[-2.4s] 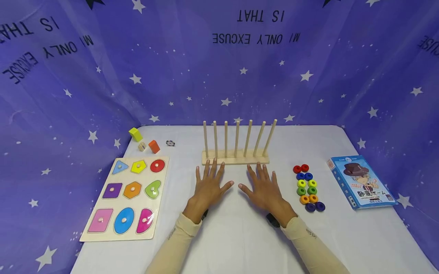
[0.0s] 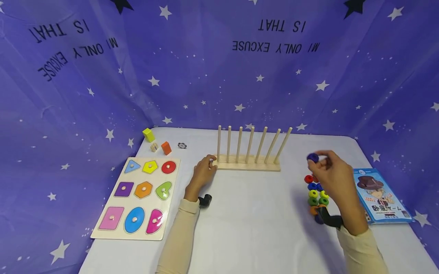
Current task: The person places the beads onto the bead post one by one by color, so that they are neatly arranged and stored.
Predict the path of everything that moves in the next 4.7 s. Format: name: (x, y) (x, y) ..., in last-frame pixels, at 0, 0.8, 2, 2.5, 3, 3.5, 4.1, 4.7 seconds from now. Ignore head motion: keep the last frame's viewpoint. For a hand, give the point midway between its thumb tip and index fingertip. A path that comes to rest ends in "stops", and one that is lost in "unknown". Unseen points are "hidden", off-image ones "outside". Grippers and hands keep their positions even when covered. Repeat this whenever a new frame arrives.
purple ring bead: (313, 158) (220, 125) (217, 160) stops
purple ring bead: (319, 219) (319, 219) (319, 219) (320, 218) (287, 156) (223, 123) (221, 123) (217, 157)
right hand: (310, 159) (218, 126) (328, 207) (321, 218) (285, 158) (222, 125) (217, 124) (236, 114)

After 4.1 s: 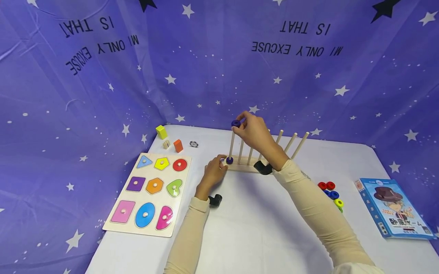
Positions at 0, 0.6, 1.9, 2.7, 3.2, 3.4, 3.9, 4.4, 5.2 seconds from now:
purple ring bead: (235, 123) (229, 158) stops
orange ring bead: hidden hidden (335, 216) (315, 173) (255, 126) (247, 124) (245, 126) (239, 161) (239, 161)
right hand: (234, 125) (254, 115) (340, 215) (313, 174) (253, 128) (246, 125) (244, 126) (268, 130) (330, 202)

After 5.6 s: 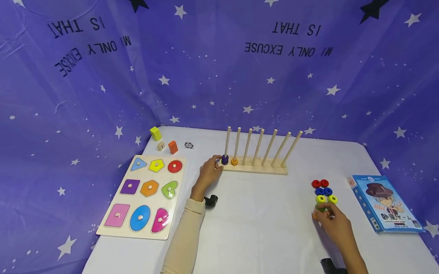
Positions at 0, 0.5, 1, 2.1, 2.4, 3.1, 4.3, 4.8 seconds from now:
orange ring bead: (315, 215) (318, 217) (286, 170) (240, 126) (235, 158) stops
green ring bead: (331, 206) (331, 206) (331, 206) (331, 206) (331, 206) (331, 206) (329, 204) (311, 163)
right hand: (318, 209) (315, 216) (284, 171) (236, 127) (241, 126) (331, 186) (332, 205) (313, 164)

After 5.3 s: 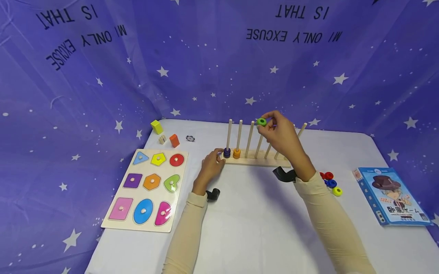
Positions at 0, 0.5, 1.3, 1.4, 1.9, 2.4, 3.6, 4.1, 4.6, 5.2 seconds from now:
green ring bead: (261, 122) (246, 156) stops
green ring bead: (323, 199) (323, 199) (323, 199) (323, 199) (323, 199) (319, 185) (252, 126) (246, 153) stops
right hand: (261, 123) (253, 119) (331, 181) (329, 189) (322, 198) (318, 184) (251, 120) (307, 139) (342, 184) (335, 187)

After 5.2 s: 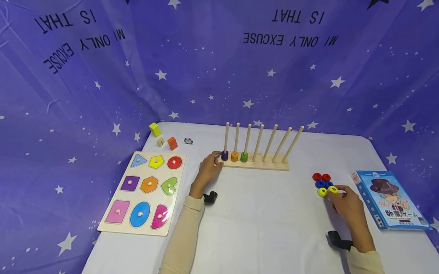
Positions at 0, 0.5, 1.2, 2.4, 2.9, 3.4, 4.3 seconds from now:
yellow ring bead: (333, 190) (304, 151) (264, 122) (254, 159) stops
yellow ring bead: (322, 192) (322, 192) (322, 192) (322, 192) (323, 192) (320, 191) (277, 123)
right hand: (333, 190) (301, 151) (261, 124) (320, 168) (323, 190) (320, 191) (275, 124)

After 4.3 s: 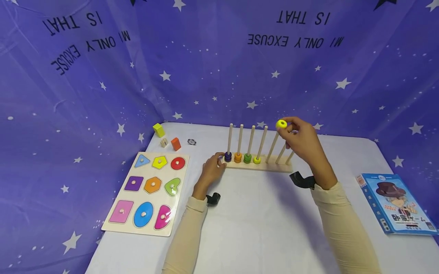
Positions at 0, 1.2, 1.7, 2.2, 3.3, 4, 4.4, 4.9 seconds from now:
yellow ring bead: (281, 124) (258, 157) stops
blue ring bead: (333, 187) (333, 187) (331, 188) (335, 184) (283, 124) (266, 161) stops
right hand: (279, 125) (314, 140) (337, 181) (334, 184) (281, 124) (278, 124) (321, 128) (330, 169)

